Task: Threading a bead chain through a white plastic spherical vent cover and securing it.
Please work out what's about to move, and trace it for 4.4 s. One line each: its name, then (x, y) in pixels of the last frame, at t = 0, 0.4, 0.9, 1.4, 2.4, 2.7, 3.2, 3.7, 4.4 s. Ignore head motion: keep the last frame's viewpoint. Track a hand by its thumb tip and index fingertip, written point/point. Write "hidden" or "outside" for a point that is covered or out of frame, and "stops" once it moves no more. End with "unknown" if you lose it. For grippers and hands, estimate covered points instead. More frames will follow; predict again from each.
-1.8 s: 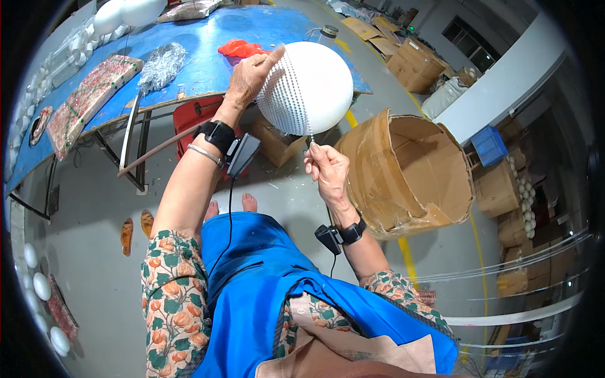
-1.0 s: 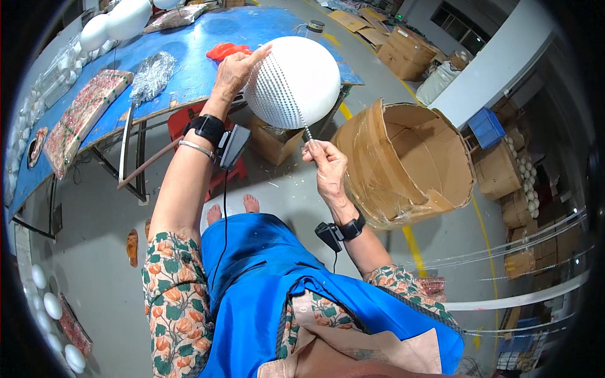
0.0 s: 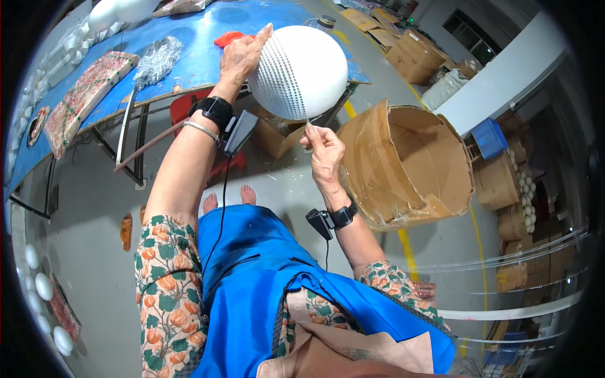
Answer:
left hand: (269, 30)/(259, 48) (270, 38)/(266, 36) (262, 38)/(261, 27) (267, 35)/(253, 40) (263, 31)/(253, 56) (264, 30)/(254, 54) (265, 31)/(254, 55) (264, 29)/(254, 57) (258, 28)/(247, 50)

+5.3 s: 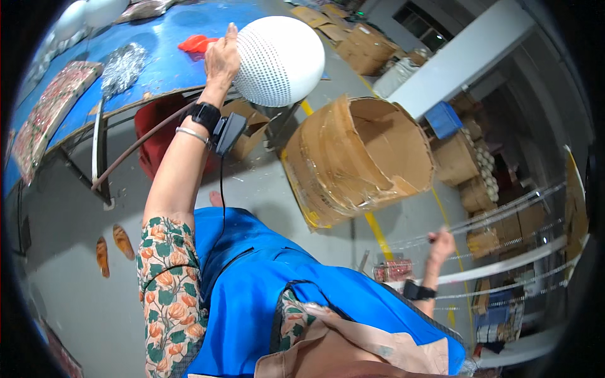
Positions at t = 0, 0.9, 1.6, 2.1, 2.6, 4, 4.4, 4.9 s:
white plastic sphere: (278, 61) (298, 66) (255, 59) hidden hidden (272, 48) stops
silver bead chain: hidden hidden hidden (498, 305) (506, 297) (427, 192) (338, 194) (339, 172)
left hand: (234, 28)/(233, 46) (269, 52)/(257, 40) (208, 53)/(211, 37) unknown

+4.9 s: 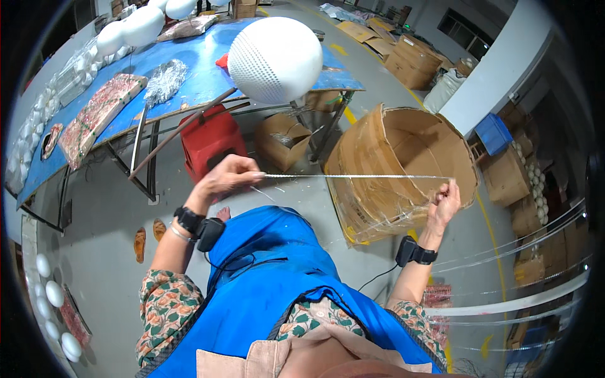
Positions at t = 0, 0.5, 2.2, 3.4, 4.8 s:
silver bead chain: (354, 177) (308, 175) (224, 206) (260, 140) (252, 158)
left hand: (262, 177)/(258, 183) (179, 188)/(177, 194) (178, 185)/(180, 190) (213, 160)/(214, 167) (222, 159)/(217, 164)
right hand: (452, 180)/(449, 182) (469, 159)/(462, 163) unknown

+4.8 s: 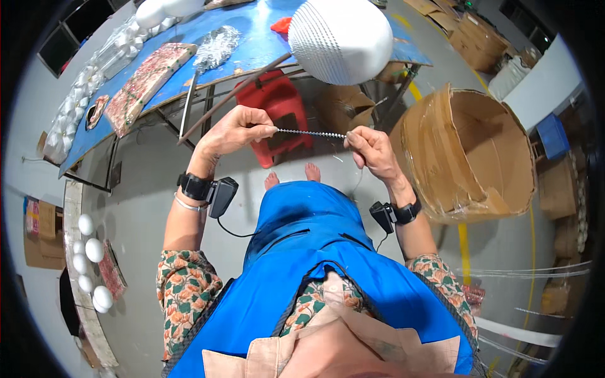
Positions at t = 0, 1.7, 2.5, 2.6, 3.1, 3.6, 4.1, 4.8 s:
silver bead chain: (311, 133) (346, 80) (339, 63) (338, 61) (374, 64) (357, 60) (342, 49) (344, 52)
left hand: (277, 132)/(271, 138) (324, 54)/(296, 20) (298, 19)/(287, 9) (297, 18)/(283, 10) (316, 33)/(296, 11) (323, 31)/(289, 13) (333, 37)/(293, 8) (336, 49)/(312, 10)
right hand: (350, 137)/(346, 149) (363, 103)/(356, 104) (356, 88)/(349, 90) (357, 88)/(351, 89) (380, 73)/(374, 75) (364, 68)/(358, 71) (346, 56)/(341, 60) (350, 60)/(343, 62)

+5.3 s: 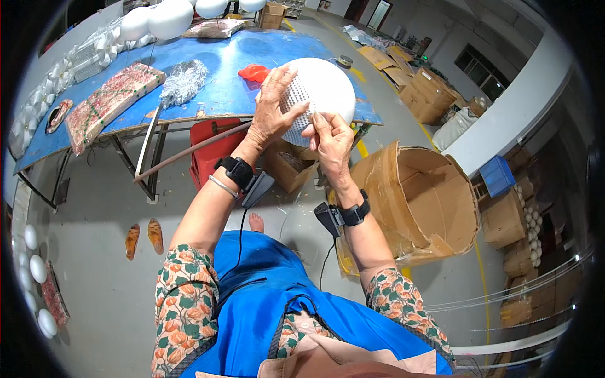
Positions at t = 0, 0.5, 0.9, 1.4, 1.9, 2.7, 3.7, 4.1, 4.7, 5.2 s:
white plastic sphere: (312, 101) (312, 106) (312, 104) (311, 105) (314, 113) (309, 119) stops
silver bead chain: (312, 109) (312, 113) (313, 112) (312, 112) (316, 127) (329, 145) (339, 144) (328, 146) (327, 148) (321, 143)
left hand: (306, 105)/(295, 72) (308, 115)/(296, 76) (305, 110)/(297, 74) (307, 109)/(297, 76) (310, 107)/(299, 76) (297, 82)/(286, 71) (299, 83)/(293, 74) (297, 84)/(289, 76) (296, 83)/(290, 78) (293, 79)/(282, 75)
right hand: (317, 116)/(310, 117) (318, 118)/(311, 122) (317, 118)/(311, 124) (316, 117)/(311, 123) (316, 137)/(312, 147) (358, 198)/(351, 202) (370, 196)/(363, 198) (353, 201)/(348, 204) (352, 208)/(346, 211) (343, 198)/(337, 203)

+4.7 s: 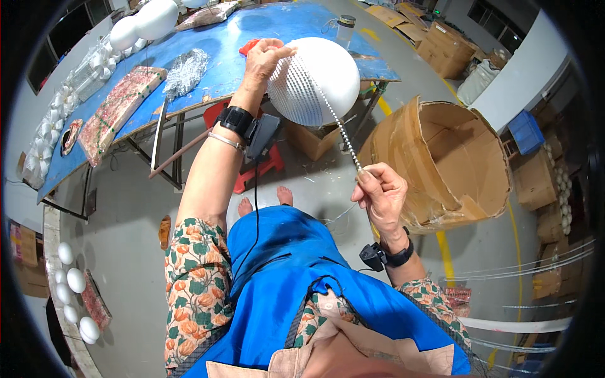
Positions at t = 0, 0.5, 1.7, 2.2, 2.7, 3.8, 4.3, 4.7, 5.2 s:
left hand: (290, 49)/(284, 46) (287, 47)/(276, 44) (292, 56)/(280, 51) (300, 62)/(290, 58) (295, 57)/(281, 53) (292, 45)/(282, 52) (299, 57)/(280, 46) (297, 68)/(286, 53) (289, 44)/(279, 51)
right hand: (364, 173)/(359, 177) (356, 162)/(350, 168) (358, 177)/(352, 183) (350, 167)/(346, 172) (336, 143)/(332, 150) (346, 189)/(341, 193) (347, 166)/(343, 170) (340, 151)/(335, 156) (348, 186)/(343, 190)

